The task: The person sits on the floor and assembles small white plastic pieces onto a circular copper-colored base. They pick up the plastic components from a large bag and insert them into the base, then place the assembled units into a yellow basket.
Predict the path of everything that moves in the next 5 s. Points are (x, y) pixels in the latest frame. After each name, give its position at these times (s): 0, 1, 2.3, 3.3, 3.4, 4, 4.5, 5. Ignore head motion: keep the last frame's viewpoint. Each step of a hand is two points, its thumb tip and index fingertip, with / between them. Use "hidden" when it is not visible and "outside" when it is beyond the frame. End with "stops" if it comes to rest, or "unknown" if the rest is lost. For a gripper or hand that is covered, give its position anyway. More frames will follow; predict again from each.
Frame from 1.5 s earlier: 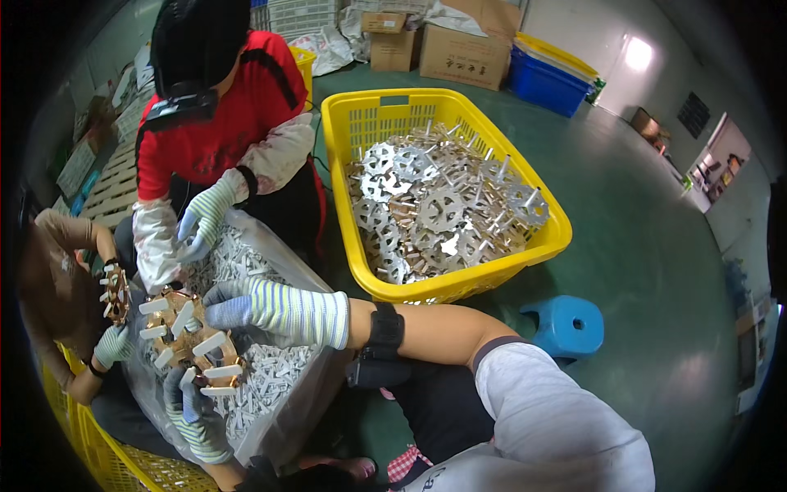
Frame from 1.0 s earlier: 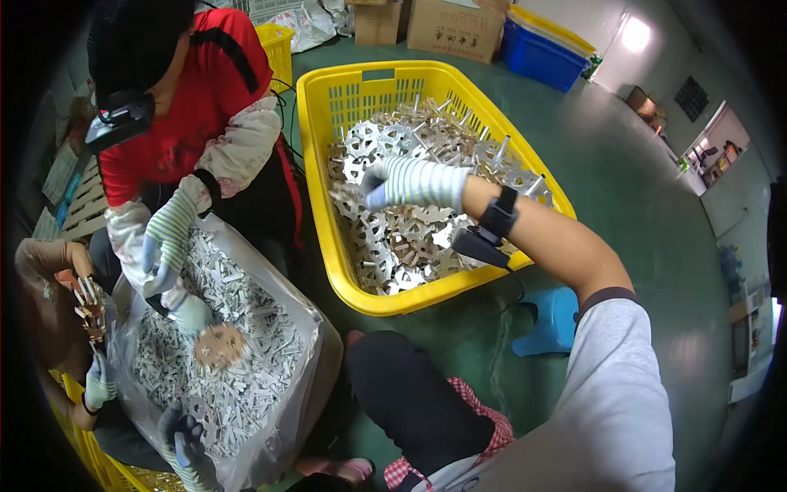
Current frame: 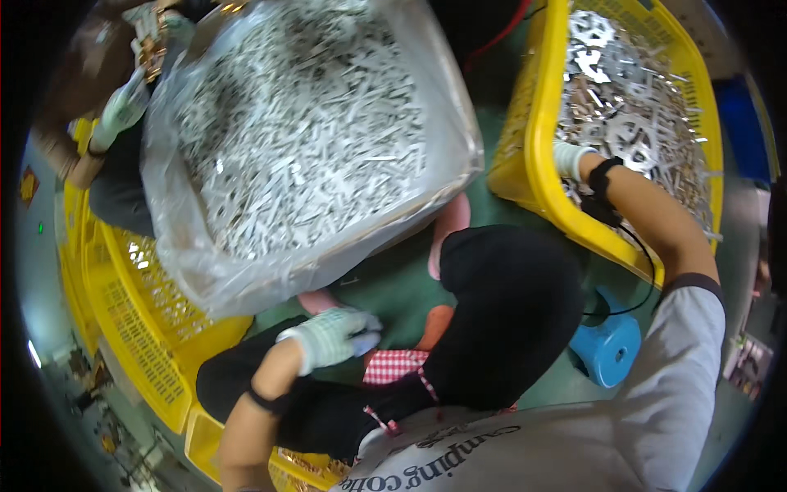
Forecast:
shiny round metal base: hidden hidden (289, 418) (278, 449) (279, 452) (152, 385) (240, 191) (280, 178)
round copper bases: hidden hidden hidden (249, 464) (249, 467) (82, 367) (229, 137) (223, 145)
small white plastic piece: hidden hidden hidden hidden hidden (271, 364) (277, 342) (303, 329)
left hand: (371, 342)/(377, 329) (398, 271)/(395, 267) (258, 444)/(272, 432) (257, 474)/(257, 469) (257, 478)/(256, 473) (129, 435)/(118, 420) (180, 173)/(191, 170) (210, 491)/(201, 480)
right hand: (544, 189)/(535, 176) (394, 390)/(392, 301) (280, 310)/(304, 300) (281, 337)/(306, 326) (280, 340)/(306, 328) (286, 381)/(284, 358) (294, 354)/(293, 327) (315, 341)/(309, 322)

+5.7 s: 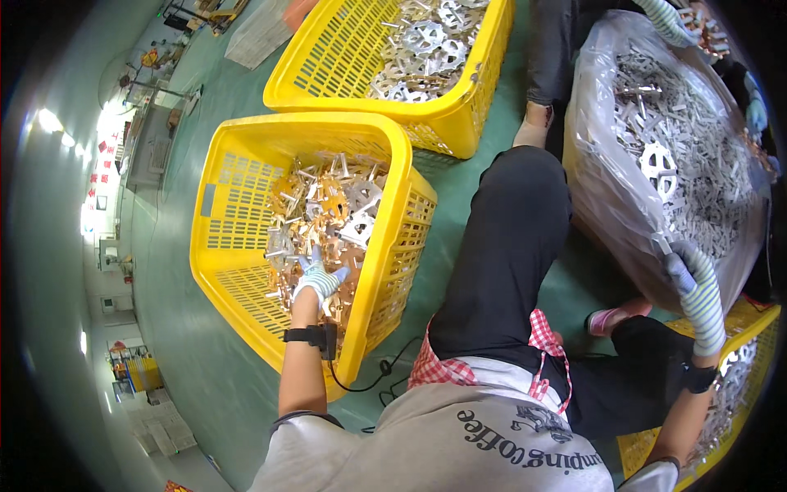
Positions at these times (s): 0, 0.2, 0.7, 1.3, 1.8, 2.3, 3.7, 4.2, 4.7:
round copper base with pegs: hidden hidden (291, 243) (261, 197) outside (640, 119) (711, 222) (717, 228) (717, 232)
silvery round metal base: hidden hidden hidden hidden (465, 111) hidden (691, 119) stops
small white plastic piece: (663, 245) (665, 257) (668, 275) (671, 282) (667, 275) (698, 245) (731, 213) (723, 223) (720, 231)
left hand: (342, 271)/(309, 245) (335, 272)/(309, 249) (312, 271)/(295, 254) (257, 220)/(251, 203) outside (647, 83)/(643, 73) (716, 201)/(715, 193) (710, 208)/(714, 207) (711, 220)/(721, 218)
right hand: (671, 259)/(666, 264) (673, 270)/(669, 269) (677, 287)/(673, 282) (678, 298)/(676, 287) (676, 297)/(671, 281) (706, 266)/(701, 254) (732, 233)/(728, 215) (726, 242)/(726, 225) (721, 245)/(719, 229)

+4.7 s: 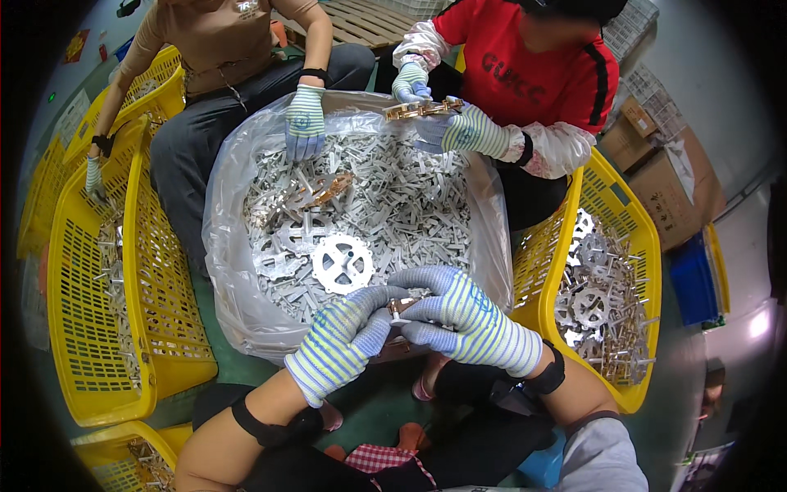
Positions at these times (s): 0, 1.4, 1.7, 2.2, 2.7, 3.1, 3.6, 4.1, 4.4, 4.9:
round copper base with pegs: (400, 322) (329, 257) (330, 271) (342, 319) (369, 341) (366, 335) (363, 322) (362, 331) (363, 316) (365, 326)
small white plastic piece: (400, 322) (323, 199) (336, 215) (372, 275) hidden hidden hidden (402, 302) (400, 281) hidden
small white plastic piece: hidden hidden hidden (400, 250) (375, 261) (375, 258) (376, 254) (414, 218) (419, 216) (414, 206)
left hand: (384, 318)/(398, 295) (284, 220)/(293, 209) (290, 221)/(299, 215) (333, 254)/(342, 252) (379, 273)/(376, 266) (382, 276)/(376, 272) (386, 279)/(366, 252) (376, 284)/(378, 259) (369, 265)/(372, 261) (395, 281)/(388, 264)
right hand: (409, 338)/(398, 318) (399, 270)/(397, 261) (402, 328)/(399, 320) (417, 265)/(417, 258) (398, 288)/(394, 273) (394, 276)/(392, 261) (385, 257)/(377, 257) (423, 228)/(416, 222) (431, 218)/(427, 225) (424, 214)/(417, 216)

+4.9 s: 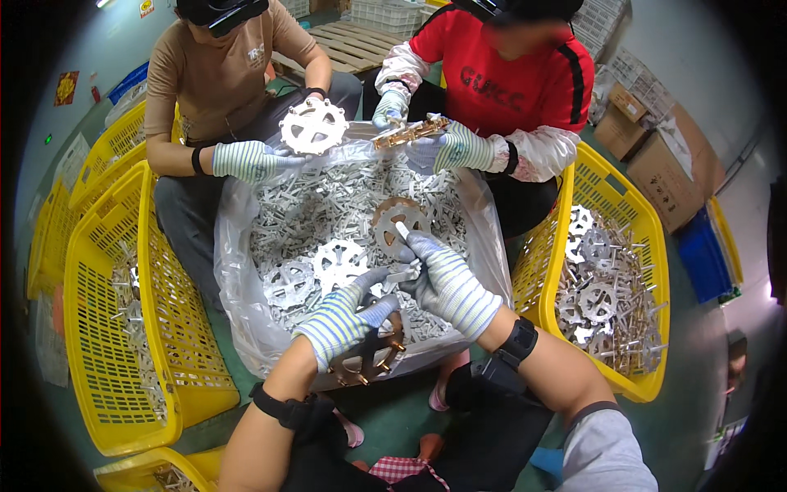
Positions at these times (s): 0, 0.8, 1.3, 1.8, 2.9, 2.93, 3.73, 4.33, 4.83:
round copper base with pegs: (369, 344) (379, 341) (370, 339) (371, 317) (367, 303) (368, 303) (364, 306) (375, 317) (359, 318)
small white plastic piece: (403, 230) (388, 271) (376, 306) hidden (377, 305) (377, 304) (378, 294) (378, 288) hidden
left hand: (392, 301)/(386, 285) (376, 299)/(376, 294) (362, 299)/(369, 286) (365, 306)/(366, 283) (352, 289)/(355, 266) (351, 289)/(354, 266) (382, 312)/(368, 287) (359, 284)/(353, 262) (361, 292)/(365, 282)
right hand: (413, 236)/(407, 238) (394, 276)/(379, 267) (391, 307)/(379, 303) (403, 266)/(401, 273) (395, 316)/(391, 301) (394, 320)/(389, 305) (391, 321)/(385, 301) (384, 308)/(387, 263) (393, 333)/(382, 320)

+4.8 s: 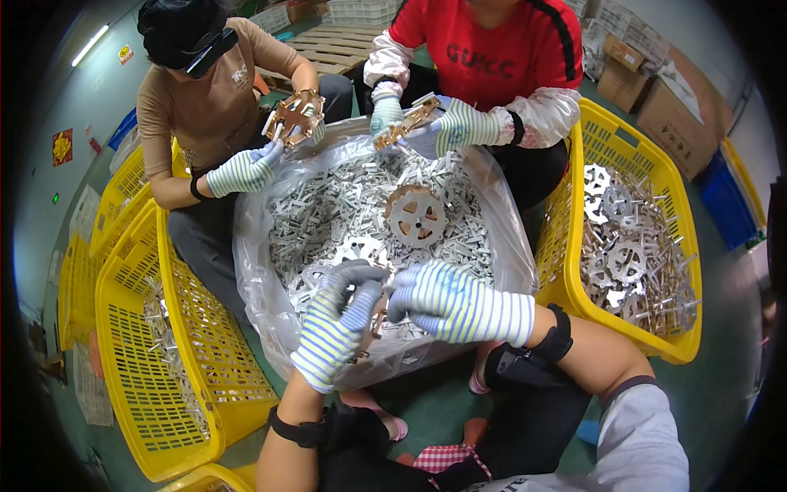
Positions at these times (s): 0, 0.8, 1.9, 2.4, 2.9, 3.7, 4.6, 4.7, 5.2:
round copper base with pegs: (375, 314) (388, 292) (384, 293) (342, 275) (335, 287) (396, 285) (382, 294) (384, 290) (399, 303)
small white plastic piece: hidden hidden hidden hidden hidden (410, 270) (436, 243) (437, 242) (452, 227)
left hand: (374, 287)/(378, 277) (373, 285)/(361, 255) (360, 268)/(361, 261) (314, 250)/(314, 241) (323, 272)/(326, 249) (393, 293)/(391, 278) (407, 284)/(403, 272) (402, 283)/(399, 272) (393, 294)/(385, 262)
right hand: (412, 324)/(399, 313) (409, 283)/(412, 271) (415, 250)/(413, 228) (447, 319)/(427, 302) (419, 302)/(415, 293) (425, 265)/(414, 268) (397, 275)/(393, 269) (397, 276)/(393, 269) (418, 236)/(411, 231)

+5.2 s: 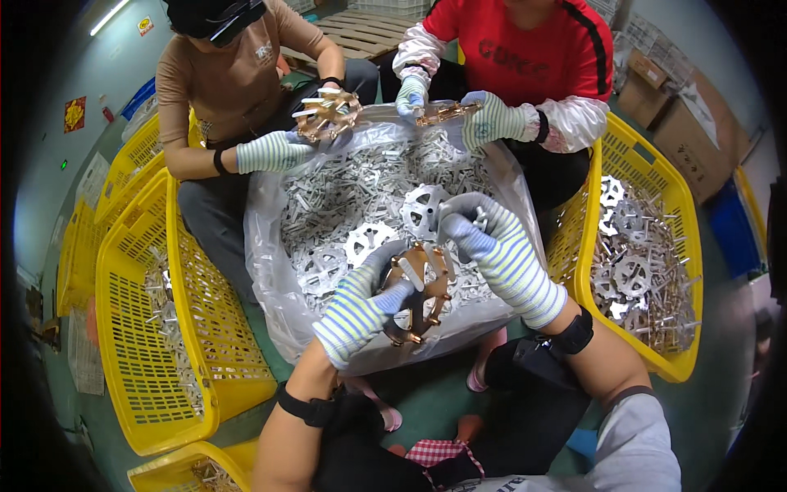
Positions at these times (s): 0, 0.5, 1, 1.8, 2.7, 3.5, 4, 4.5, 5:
round copper base with pegs: (416, 292) (405, 305) (405, 284) (406, 271) (411, 297) (417, 329) (418, 292) (417, 289) (397, 246)
small white plastic piece: (480, 219) (419, 296) (454, 254) hidden hidden hidden hidden hidden hidden
left hand: (412, 281)/(405, 248) (402, 277)/(399, 254) (379, 268)/(378, 247) (417, 282)/(398, 259) (372, 252)/(379, 251) (407, 280)/(411, 269) (406, 284)/(393, 264) (337, 241)/(345, 228) (370, 256)/(377, 249)
right hand: (446, 225)/(438, 220) (428, 302)/(418, 287) (433, 267)/(427, 250) (414, 285)/(402, 277) (435, 253)/(432, 244) (428, 270)/(425, 273) (440, 242)/(431, 244) (442, 245)/(434, 244) (469, 201)/(454, 218)

